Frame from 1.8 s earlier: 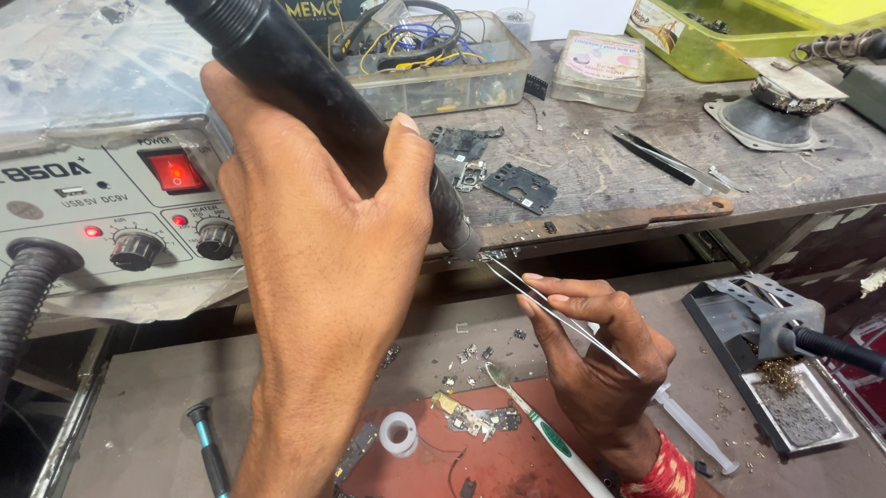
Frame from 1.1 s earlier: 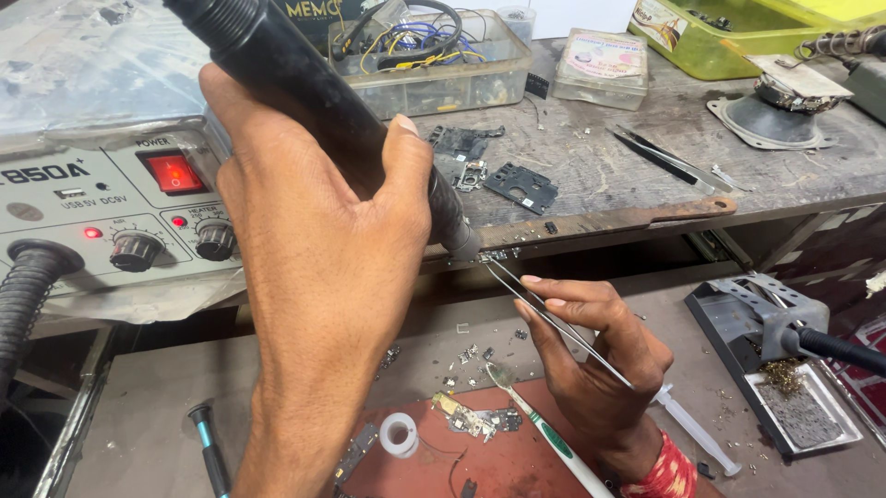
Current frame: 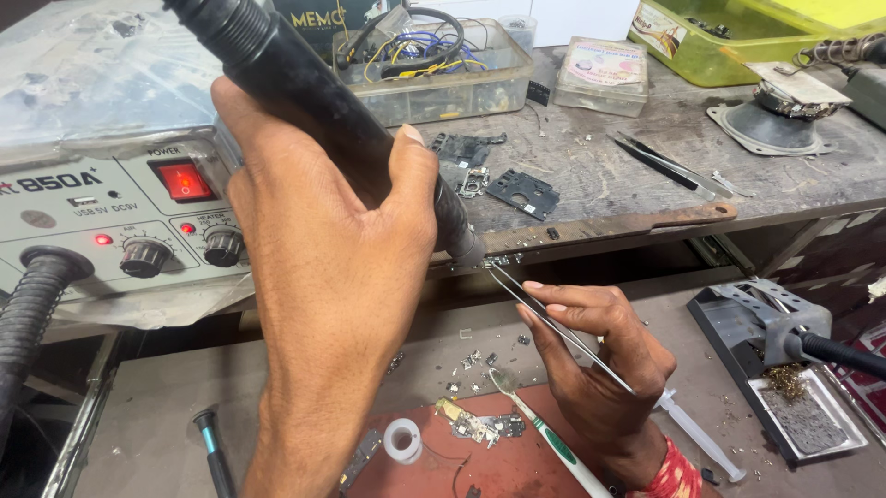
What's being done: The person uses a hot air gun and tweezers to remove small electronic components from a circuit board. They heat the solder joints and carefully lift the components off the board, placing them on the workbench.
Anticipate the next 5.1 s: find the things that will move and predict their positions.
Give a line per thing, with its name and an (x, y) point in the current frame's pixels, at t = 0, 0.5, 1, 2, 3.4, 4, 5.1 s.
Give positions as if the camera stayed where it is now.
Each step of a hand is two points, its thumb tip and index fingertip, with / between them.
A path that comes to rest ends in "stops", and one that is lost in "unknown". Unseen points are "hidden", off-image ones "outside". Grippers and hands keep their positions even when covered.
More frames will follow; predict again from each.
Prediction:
left hand: (411, 119)/(307, 73) (410, 128)/(310, 95) (404, 127)/(309, 91) (407, 123)/(310, 83) (405, 127)/(306, 86) (405, 124)/(309, 84) (419, 127)/(317, 89)

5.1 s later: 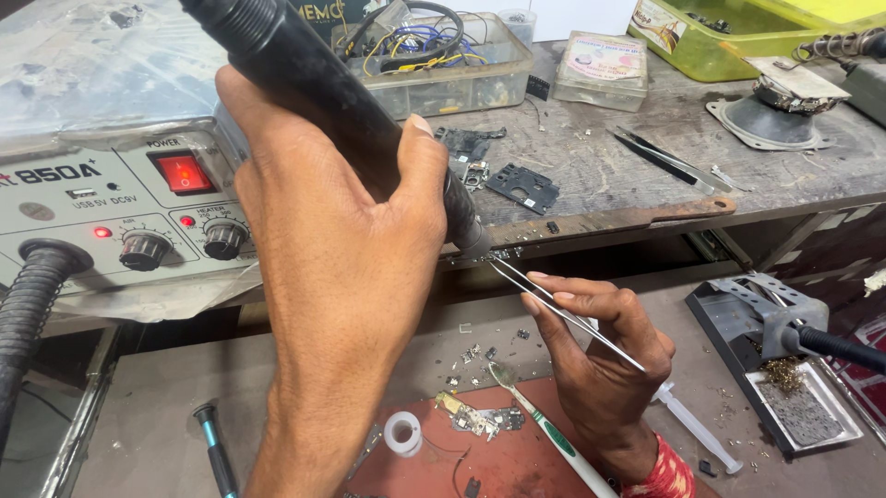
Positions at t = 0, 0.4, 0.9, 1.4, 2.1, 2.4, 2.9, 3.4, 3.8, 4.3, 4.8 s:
black hot air gun: (350, 122) (350, 120) (350, 125) (354, 124) (367, 126) (365, 124) (368, 119) stops
metal tweezers: (566, 314) (567, 315) (569, 317) (569, 319) (553, 333) (550, 332) (549, 333) (547, 334) (546, 336) (537, 340) (535, 342)
left hand: (419, 118)/(318, 80) (419, 115)/(318, 76) (423, 109)/(323, 67) (426, 113)/(325, 75) (435, 121)/(331, 72) (439, 117)/(339, 72) (441, 114)/(336, 69) (441, 119)/(340, 73) (437, 121)/(339, 81) (441, 121)/(342, 81) (444, 122)/(341, 75)
right hand: (533, 301)/(561, 299) (533, 300)/(563, 299) (532, 302)/(566, 299) (534, 302)/(565, 301) (513, 312)/(547, 312) (517, 311)/(545, 314) (517, 312)/(545, 316) (517, 310)/(545, 316) (516, 311)/(543, 318) (513, 319)/(530, 317) (513, 327)/(525, 322)

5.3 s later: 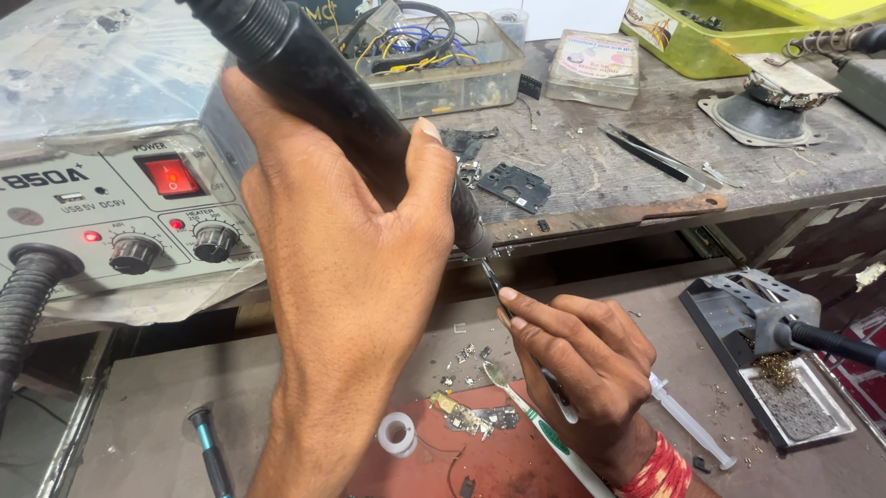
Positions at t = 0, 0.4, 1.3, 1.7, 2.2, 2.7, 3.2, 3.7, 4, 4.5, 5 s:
black hot air gun: (356, 123) (355, 123) (287, 205) (192, 293) (231, 436) outside outside outside outside outside outside
metal tweezers: (527, 340) (530, 344) (562, 357) (602, 339) (639, 391) (641, 423) (642, 450) (646, 465) (627, 459) (620, 455) (632, 394)
left hand: (423, 118)/(322, 72) (430, 122)/(324, 75) (357, 202)/(230, 167) (287, 262)/(104, 232) (299, 395)/(209, 404) outside outside outside outside outside outside/(232, 496)
right hand: (511, 324)/(517, 319) (505, 320)/(522, 321) (533, 329)/(557, 337) (561, 315)/(589, 316) (588, 380)/(620, 367) (597, 424)/(617, 404) (603, 449)/(626, 433) (604, 458)/(626, 445) (591, 451)/(609, 439) (583, 446)/(600, 431) (589, 389)/(612, 373)

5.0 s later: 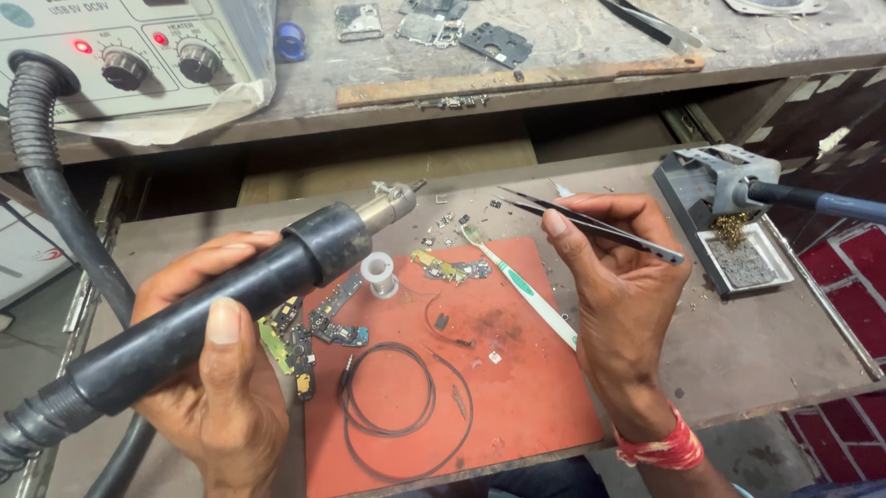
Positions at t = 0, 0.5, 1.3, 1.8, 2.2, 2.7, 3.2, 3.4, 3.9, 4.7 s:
black hot air gun: (233, 297) (252, 160) (291, 128) (260, 81) (323, 101) (297, 19) outside outside outside outside
metal tweezers: (591, 225) (601, 134) (601, 77) (597, 75) (544, 31) (601, 9) (518, 151) (507, 159) (490, 172) (490, 171)
left hand: (233, 305)/(229, 264) (244, 147)/(272, 137) (297, 121)/(282, 117) (247, 44)/(261, 65) (326, 61)/(337, 79) outside/(309, 10) outside outside outside outside
right hand: (554, 222)/(576, 208) (565, 131)/(588, 118) (565, 78)/(583, 70) (572, 74)/(579, 70) (533, 29)/(520, 26) outside/(582, 2) (499, 146)/(520, 124) (489, 159)/(500, 135) (488, 171)/(484, 146) (486, 164)/(486, 150)

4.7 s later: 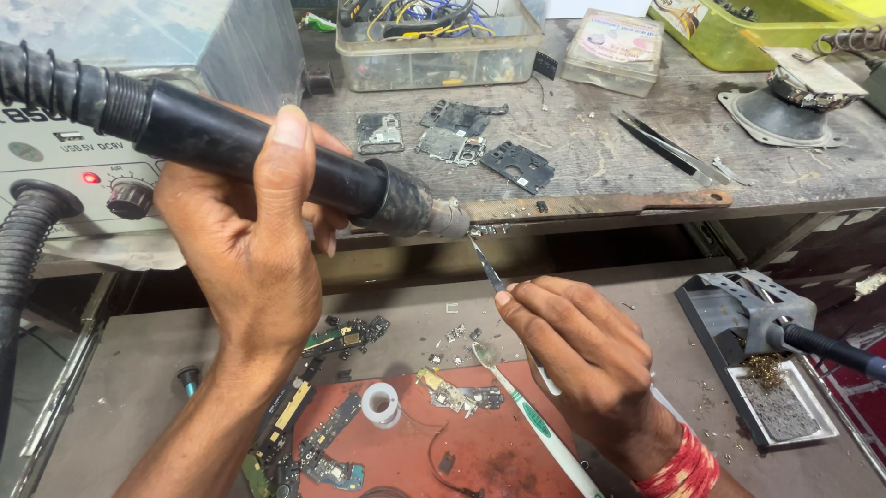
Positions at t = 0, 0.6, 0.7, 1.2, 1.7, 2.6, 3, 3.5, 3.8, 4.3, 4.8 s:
black hot air gun: (295, 166) (282, 160) (278, 154) (270, 144) (236, 133) (285, 125) (287, 114) (298, 106) (285, 109) stops
metal tweezers: (512, 314) (590, 268) (618, 245) (623, 213) (627, 224) (614, 231) (615, 234) stops
left hand: (289, 123)/(303, 162) (263, 113)/(277, 173) (258, 104)/(275, 162) (249, 72)/(278, 141) (196, 59)/(222, 108) (252, 53)/(276, 105) (257, 38)/(277, 90) (271, 34)/(292, 79) (261, 36)/(284, 85) (263, 33)/(290, 96) (264, 29)/(296, 105)
right hand: (507, 304)/(508, 294) (558, 267)/(575, 243) (581, 240)/(598, 223) (599, 211)/(606, 200) (594, 217)/(610, 209) (590, 227)/(605, 215) (590, 231)/(605, 217) (583, 235)/(603, 222) stops

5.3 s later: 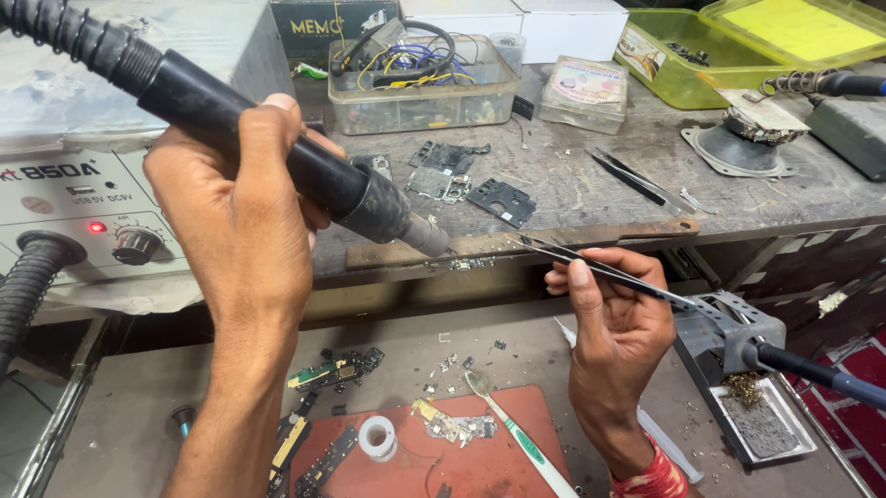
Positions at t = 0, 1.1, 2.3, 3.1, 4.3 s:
black hot air gun: (302, 163) (284, 154) stops
metal tweezers: (604, 271) (568, 304) (561, 303) (586, 281) (576, 288)
left hand: (277, 103)/(299, 142) (268, 93)/(284, 128) (269, 95)/(292, 132) stops
right hand: (578, 267)/(590, 254) (544, 291)/(563, 285) (538, 287)/(554, 279) (559, 274)/(573, 261) (549, 284)/(557, 272)

